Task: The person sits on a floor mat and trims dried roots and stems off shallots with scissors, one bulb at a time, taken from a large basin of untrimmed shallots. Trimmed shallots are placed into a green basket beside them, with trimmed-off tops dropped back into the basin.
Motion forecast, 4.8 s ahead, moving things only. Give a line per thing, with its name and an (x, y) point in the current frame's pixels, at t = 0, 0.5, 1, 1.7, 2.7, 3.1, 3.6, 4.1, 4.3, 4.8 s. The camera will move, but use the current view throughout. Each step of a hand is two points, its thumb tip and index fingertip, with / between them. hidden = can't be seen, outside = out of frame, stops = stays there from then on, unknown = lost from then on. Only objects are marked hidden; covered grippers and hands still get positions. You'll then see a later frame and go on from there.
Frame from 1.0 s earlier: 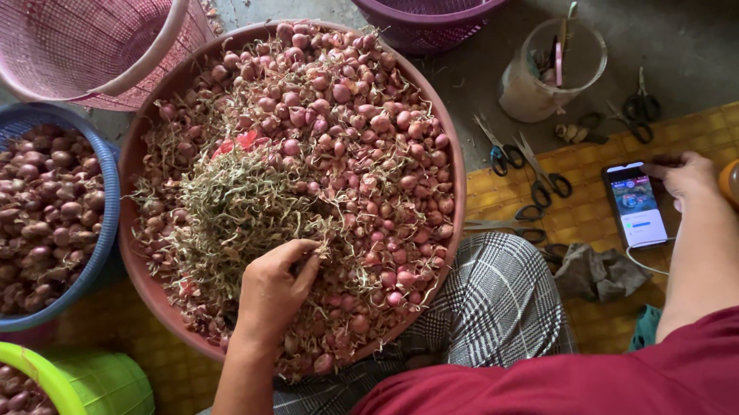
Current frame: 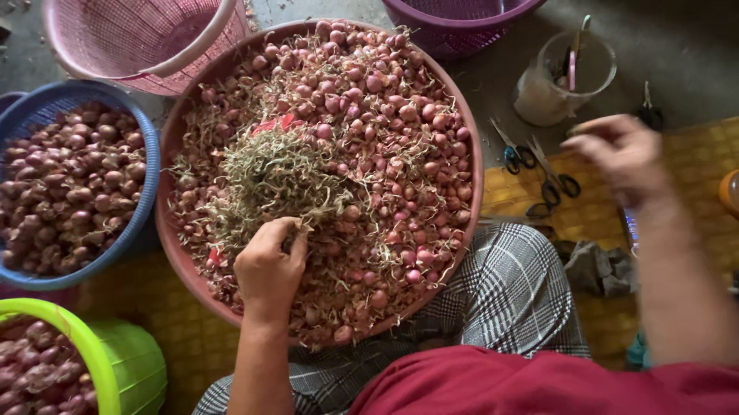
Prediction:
dark-handled trimming scissors: hidden hidden hidden (359, 267) (374, 239) (379, 254) (358, 254) (345, 245) (357, 224) (393, 240)
shallot with dried stem: hidden hidden hidden hidden hidden (316, 253) (305, 257) (305, 265) (301, 269) hidden
left hand: (300, 231)/(293, 219) (300, 248)/(272, 244) (281, 246)/(272, 248) (305, 235)/(302, 240) (308, 225)/(308, 223) (302, 231)/(309, 230) (288, 237)/(296, 238) (297, 242)/(303, 239) (285, 252)/(288, 248) (346, 227)/(330, 222)
right hand: (577, 143)/(579, 132) (349, 271)/(344, 261) (341, 275)/(338, 265) (362, 273)/(346, 254) (413, 243)/(375, 232) (406, 270)/(382, 251) (369, 265)/(367, 260) (347, 259)/(346, 247) (366, 242)/(360, 233) (396, 256)/(397, 244)

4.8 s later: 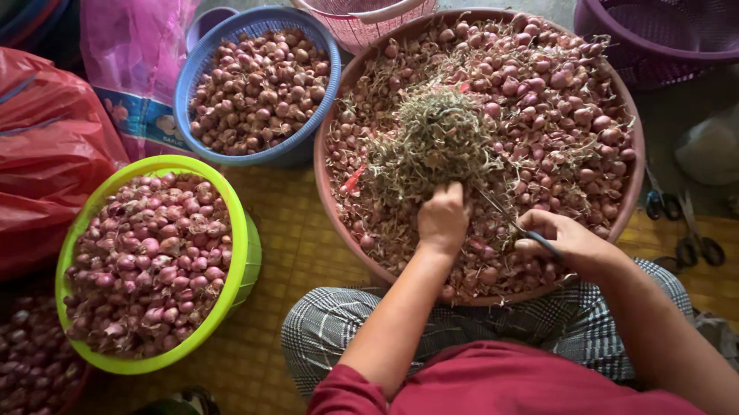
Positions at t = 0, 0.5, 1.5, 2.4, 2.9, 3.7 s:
dark-handled trimming scissors: (518, 231) (513, 228) (485, 225) (512, 228) (503, 226) (515, 247)
pink shallot with dried stem: hidden (443, 209) (426, 218) (423, 221) (409, 218) (427, 238)
left hand: (470, 204)/(457, 194) (460, 207)/(448, 202) (439, 212)/(435, 209) (409, 202)/(415, 199) (422, 212)/(419, 212) (422, 223)/(424, 225)
right hand: (519, 245)/(518, 236) (503, 240)/(507, 230) (484, 245)/(484, 234) (506, 251)/(515, 231) (490, 244)/(487, 230) (503, 269)/(503, 249)

